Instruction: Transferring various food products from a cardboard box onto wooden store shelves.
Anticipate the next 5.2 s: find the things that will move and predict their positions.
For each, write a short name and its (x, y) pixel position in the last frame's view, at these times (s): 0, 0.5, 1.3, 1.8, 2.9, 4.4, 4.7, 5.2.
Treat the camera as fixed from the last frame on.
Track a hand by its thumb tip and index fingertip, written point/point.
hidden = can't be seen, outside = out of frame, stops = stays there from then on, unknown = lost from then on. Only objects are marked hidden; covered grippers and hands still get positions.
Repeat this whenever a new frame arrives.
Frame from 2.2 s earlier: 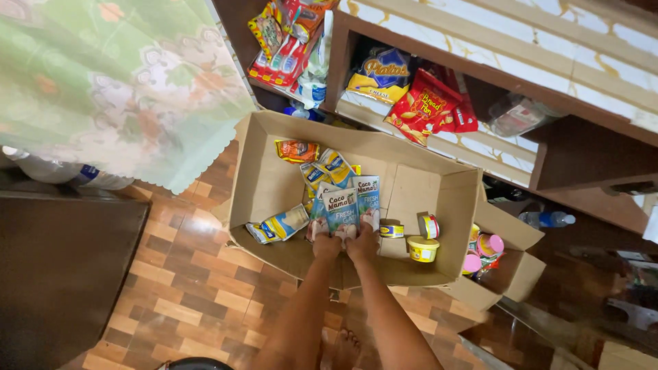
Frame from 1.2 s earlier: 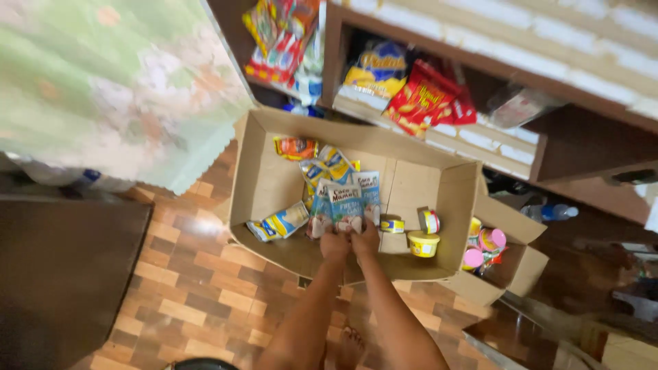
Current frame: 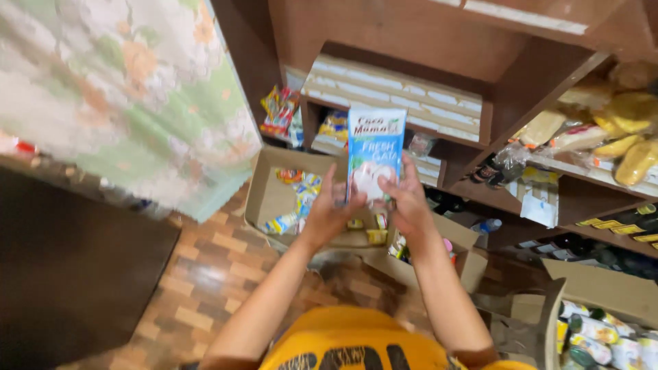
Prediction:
blue Coco Mama coconut milk pouch: (375, 154) (448, 147) (450, 161) (373, 148) (344, 122) (343, 115) (343, 127) (342, 130)
left hand: (365, 200)/(348, 164) (444, 201)/(439, 184) (429, 168)/(429, 164) (369, 154)/(365, 136) (327, 146)/(328, 134) (336, 168)/(322, 123) (326, 144)/(327, 142) (320, 132)/(322, 148)
right hand: (380, 180)/(394, 152) (458, 192)/(452, 150) (465, 195)/(451, 164) (399, 147)/(382, 145) (355, 142)/(352, 126) (347, 156)/(351, 129) (350, 163)/(353, 139) (349, 165)/(353, 141)

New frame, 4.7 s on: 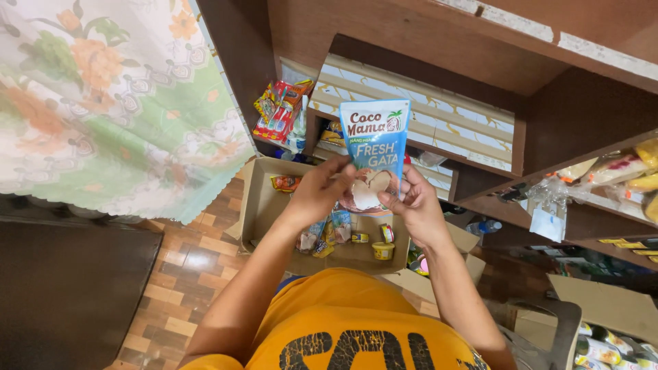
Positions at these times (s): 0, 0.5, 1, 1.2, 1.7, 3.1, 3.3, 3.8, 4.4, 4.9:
blue Coco Mama coconut milk pouch: (373, 153) (372, 157) (387, 146) (423, 90) outside outside outside outside outside outside
left hand: (354, 174)/(352, 167) (347, 159)/(346, 175) (373, 212)/(359, 146) (399, 169)/(399, 98) outside outside outside outside outside outside
right hand: (379, 196)/(384, 167) (379, 199)/(383, 170) (391, 188)/(393, 160) (412, 157)/(428, 108) (539, 2)/outside outside outside outside outside outside

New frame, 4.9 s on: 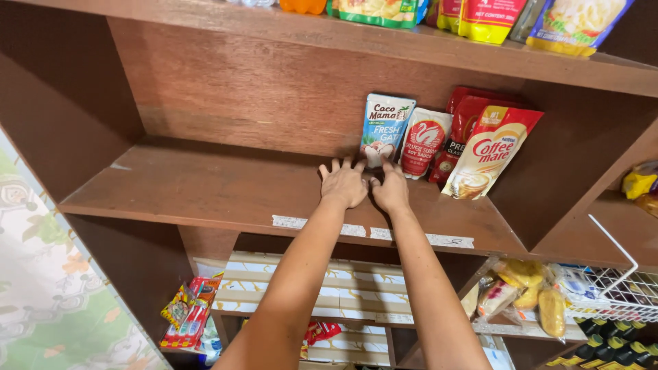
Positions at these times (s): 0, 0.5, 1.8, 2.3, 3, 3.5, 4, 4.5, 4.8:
blue Coco Mama coconut milk pouch: hidden hidden outside outside outside outside outside outside (254, 320)
left hand: (364, 182)/(365, 159) (368, 167)/(372, 153) outside outside outside outside outside outside outside/(264, 342)
right hand: (372, 180)/(384, 154) (389, 166)/(392, 151) outside outside outside outside outside outside (292, 369)/(291, 348)

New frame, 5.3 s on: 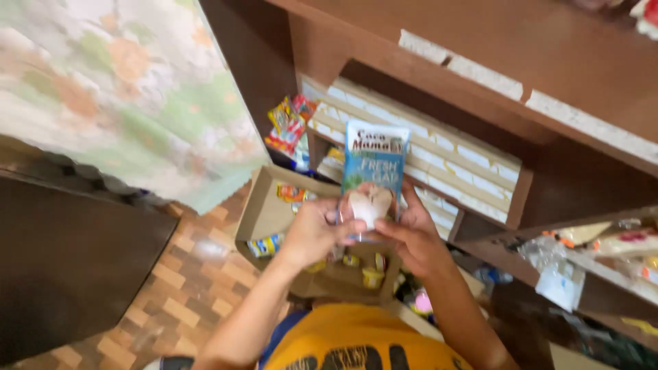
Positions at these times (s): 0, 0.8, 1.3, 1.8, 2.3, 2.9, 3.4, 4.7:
blue Coco Mama coconut milk pouch: (372, 177) (359, 191) (356, 184) (350, 194) (358, 193) (355, 200) (349, 184) (363, 181)
left hand: (361, 231)/(362, 223) (355, 240)/(357, 217) (341, 213)/(341, 202) (355, 258)/(357, 223) (358, 255)/(352, 220) (330, 192)/(333, 189) (347, 217)/(323, 172) (352, 232)/(333, 171)
right hand: (376, 230)/(386, 181) (372, 227)/(375, 181) (367, 222)/(370, 183) (379, 189)/(367, 176) (387, 174)/(373, 169) (384, 183)/(372, 178) (382, 200)/(369, 198) (374, 225)/(371, 195)

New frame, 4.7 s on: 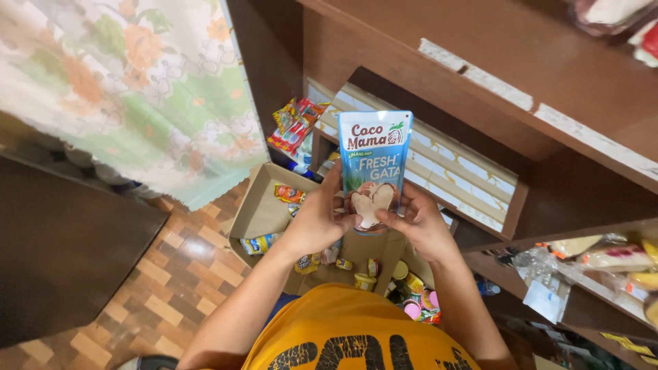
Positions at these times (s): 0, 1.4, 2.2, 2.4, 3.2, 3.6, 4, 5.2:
blue Coco Mama coconut milk pouch: (373, 170) outside outside outside outside outside outside hidden
large open cardboard box: (314, 234) (314, 234) (314, 234) (314, 234) (314, 234) (314, 234) (314, 234) (283, 255)
left hand: (358, 219)/(344, 156) (593, 50)/(607, 2) (594, 38)/outside (584, 31)/outside (601, 42)/(605, 0) (591, 43)/(588, 7) (606, 27)/outside (214, 240)/(210, 239)
right hand: (380, 215)/(379, 186) (600, 58)/(644, 21) (616, 30)/(648, 7) (615, 34)/(649, 4) (603, 48)/(646, 13) (598, 46)/(648, 16) (595, 62)/outside (311, 222)/(310, 211)

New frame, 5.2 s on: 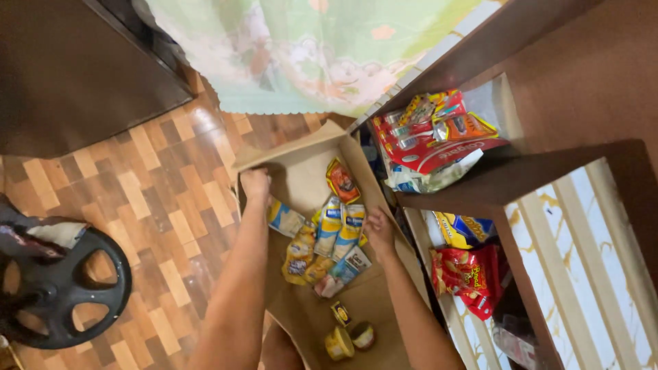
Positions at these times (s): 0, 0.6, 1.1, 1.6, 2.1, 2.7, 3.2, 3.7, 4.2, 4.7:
large open cardboard box: (327, 252) (308, 218) (324, 206) stops
Best Foods mayonnaise pouch: (350, 230) (350, 230) (350, 230) (316, 183) (322, 185) (340, 175) (409, 236) (452, 275) (531, 284) (528, 286)
left hand: (264, 168)/(261, 164) (262, 139)/(247, 112) (322, 220)/(314, 208) (322, 202)/(310, 199) (306, 195)/(303, 194) (331, 182)/(326, 177) (456, 351)/(469, 249) outside outside outside/(580, 348)
right hand: (364, 223)/(370, 211) (363, 192)/(372, 174) (347, 215)/(354, 210) (329, 191)/(333, 187) (352, 195)/(352, 195) (357, 186)/(352, 194) (444, 241)/(423, 222) (517, 369)/(492, 294) outside/(626, 338) outside/(607, 330)

